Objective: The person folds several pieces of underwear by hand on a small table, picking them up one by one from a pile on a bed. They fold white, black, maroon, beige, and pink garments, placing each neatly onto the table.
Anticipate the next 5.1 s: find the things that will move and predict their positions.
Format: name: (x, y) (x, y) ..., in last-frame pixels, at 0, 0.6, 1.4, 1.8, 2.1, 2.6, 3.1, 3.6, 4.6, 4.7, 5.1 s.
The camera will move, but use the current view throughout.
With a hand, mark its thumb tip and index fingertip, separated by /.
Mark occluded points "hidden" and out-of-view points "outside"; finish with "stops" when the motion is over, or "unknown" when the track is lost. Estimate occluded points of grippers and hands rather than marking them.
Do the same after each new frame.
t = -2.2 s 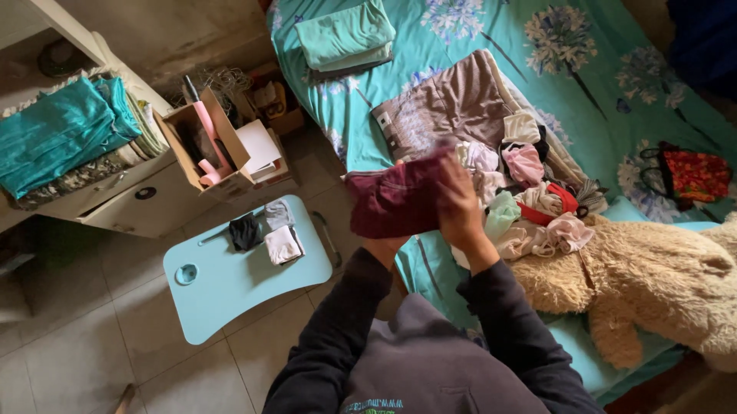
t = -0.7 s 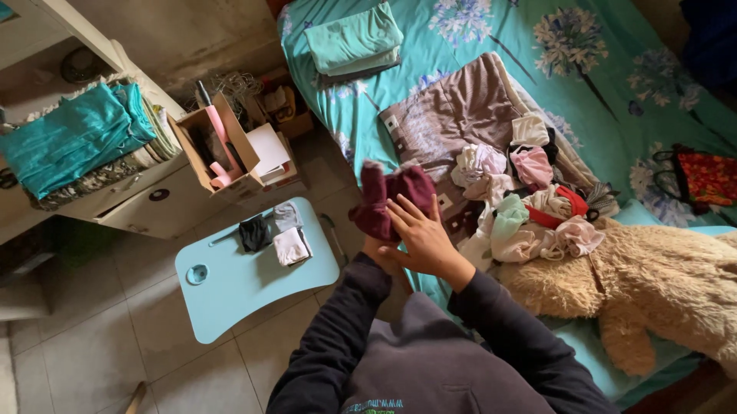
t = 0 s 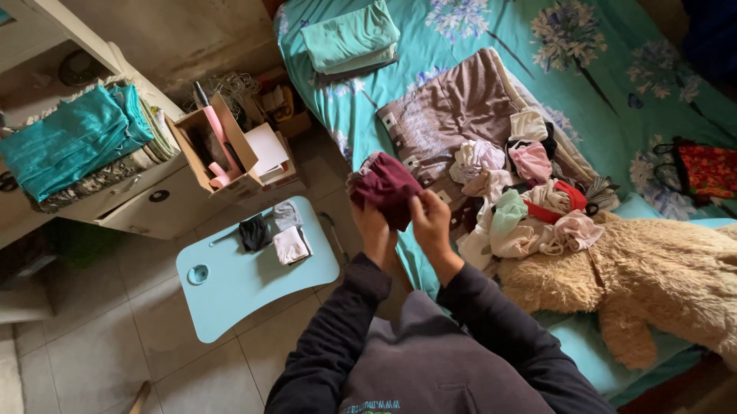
maroon underwear: (386, 190) (390, 189) (389, 209) (278, 255) (184, 332) (117, 361) (161, 319) (209, 289) (232, 256) stops
left hand: (379, 189)/(373, 178) (366, 180)/(374, 170) (375, 210)/(368, 189) (304, 244)/(297, 227) (227, 303)/(216, 282) (195, 335)/(174, 318) (223, 321)/(200, 319) (242, 298)/(232, 295) (269, 288)/(267, 281) (268, 287)/(265, 281) (260, 273)/(256, 261)
right hand: (412, 202)/(410, 203) (424, 189)/(432, 186) (415, 170)/(412, 166) (330, 211)/(322, 198) (257, 261)/(251, 252) (206, 292)/(203, 273) (231, 304)/(230, 298) (261, 287)/(257, 280) (273, 277)/(266, 261) (272, 278)/(263, 262) (265, 273)/(265, 262)

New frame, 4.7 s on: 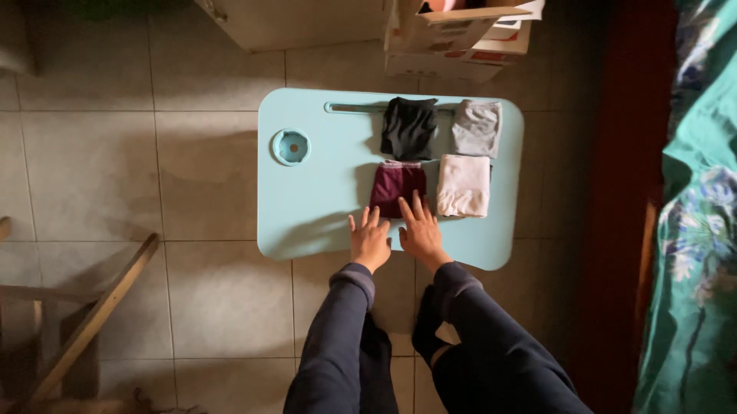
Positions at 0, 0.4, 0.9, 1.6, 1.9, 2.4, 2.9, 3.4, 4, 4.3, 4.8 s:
left hand: (387, 241)/(387, 227) (440, 256)/(446, 228) outside outside outside outside outside outside unknown
right hand: (401, 231)/(401, 198) (444, 254)/(449, 230) outside outside outside outside outside unknown

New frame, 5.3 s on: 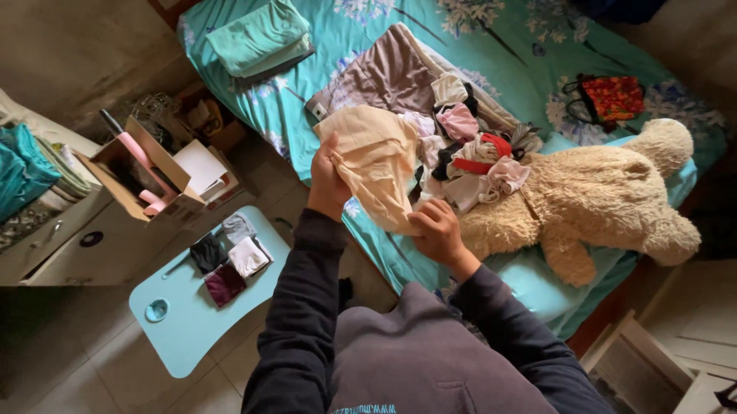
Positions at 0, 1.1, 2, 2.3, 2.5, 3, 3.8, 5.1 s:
beige underwear: (374, 161) (380, 190) (347, 139) (361, 145) (377, 150) (361, 153) (368, 168) (387, 202)
left hand: (334, 133)/(360, 123) (367, 176)/(385, 166) (327, 143)/(339, 126) (341, 154)/(358, 137) (336, 163)/(355, 145) (324, 163)/(345, 143) (366, 186)/(364, 159) (361, 170)/(377, 153)
right hand: (413, 230)/(411, 218) (403, 152)/(400, 144) (456, 183)/(432, 177) (422, 164)/(368, 153) (432, 151)/(405, 135) (407, 173)/(402, 146) (393, 173)/(396, 136) (425, 214)/(405, 210)

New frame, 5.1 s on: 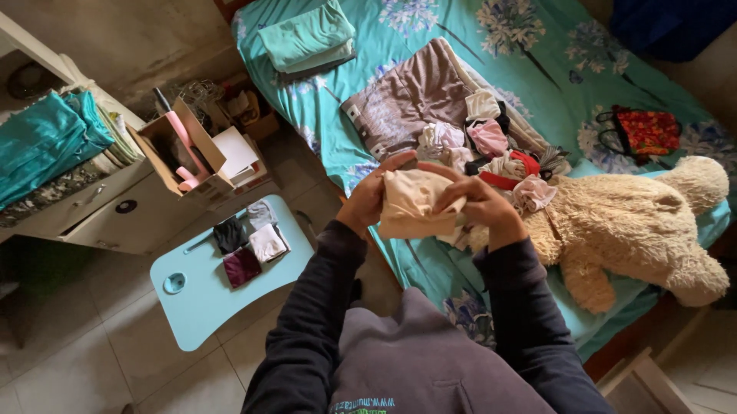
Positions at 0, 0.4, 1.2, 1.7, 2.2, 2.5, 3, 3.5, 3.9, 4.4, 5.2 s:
beige underwear: (419, 204) (417, 195) (387, 192) (295, 228) (226, 262) (221, 278) (230, 286) (227, 280) (232, 253) (271, 264) (286, 231)
left hand: (396, 171)/(413, 157) (387, 187)/(387, 186) (368, 209)/(353, 174) (270, 256)/(258, 235) (218, 298)/(202, 269) (196, 310)/(188, 287) (209, 316)/(207, 297) (191, 318)/(175, 289) (204, 270)/(200, 260) (253, 266)/(245, 260) (276, 243)/(262, 231)
right hand: (457, 219)/(438, 213) (451, 188)/(456, 177) (393, 206)/(399, 161) (311, 246)/(306, 190) (214, 338)/(193, 286) (235, 287)/(219, 277) (226, 284)/(225, 274) (236, 294)/(227, 267) (229, 269)/(230, 255) (266, 271)/(268, 266) (290, 234)/(296, 230)

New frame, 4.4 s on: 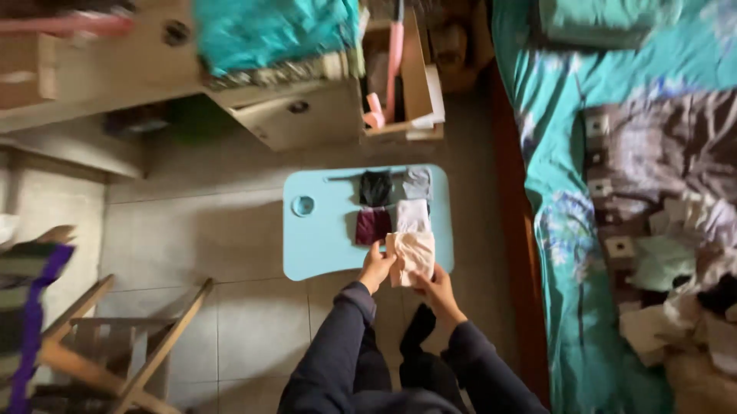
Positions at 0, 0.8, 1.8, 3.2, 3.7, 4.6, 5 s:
beige underwear: (411, 256) (415, 216) (373, 215) stops
pale pink underwear: (715, 263) (715, 263) (715, 263) (715, 263) outside outside outside
left hand: (397, 252)/(387, 238) (403, 222)/(396, 202) (468, 232)/(475, 208) (725, 285)/(729, 272) (708, 238)/(709, 231) outside outside
right hand: (416, 271)/(416, 263) (421, 222)/(428, 220) (535, 282)/(531, 282) (731, 374)/(724, 367) (675, 272)/(687, 271) outside outside

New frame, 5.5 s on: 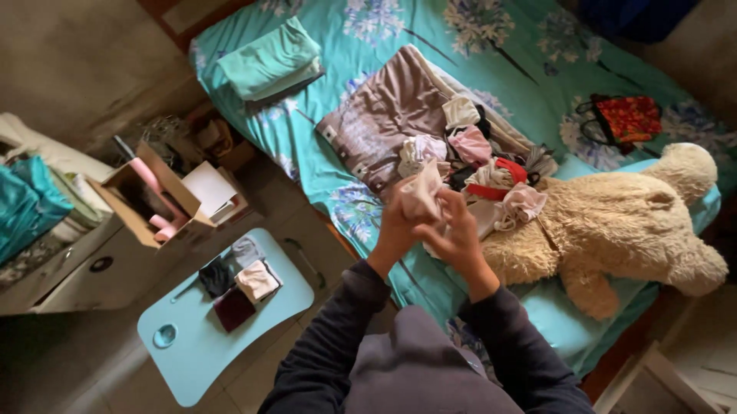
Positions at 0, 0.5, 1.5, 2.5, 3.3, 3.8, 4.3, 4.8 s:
pale pink underwear: (423, 193) (402, 201) (418, 203) (399, 199) (397, 235) (399, 238) (408, 240) (402, 246)
left hand: (438, 216)/(418, 177) (345, 204)/(346, 182) (326, 208)/(349, 195) (294, 181)/(310, 181) (333, 185)/(331, 186) (364, 176)/(363, 174) (372, 220)/(372, 207) (374, 218)/(369, 208)
right hand: (427, 222)/(436, 194) (461, 184)/(442, 180) (500, 170)/(477, 165) (488, 169)/(467, 167) (469, 238)/(455, 231) (458, 261)/(453, 258) (429, 253)/(434, 251) (422, 247)/(425, 243)

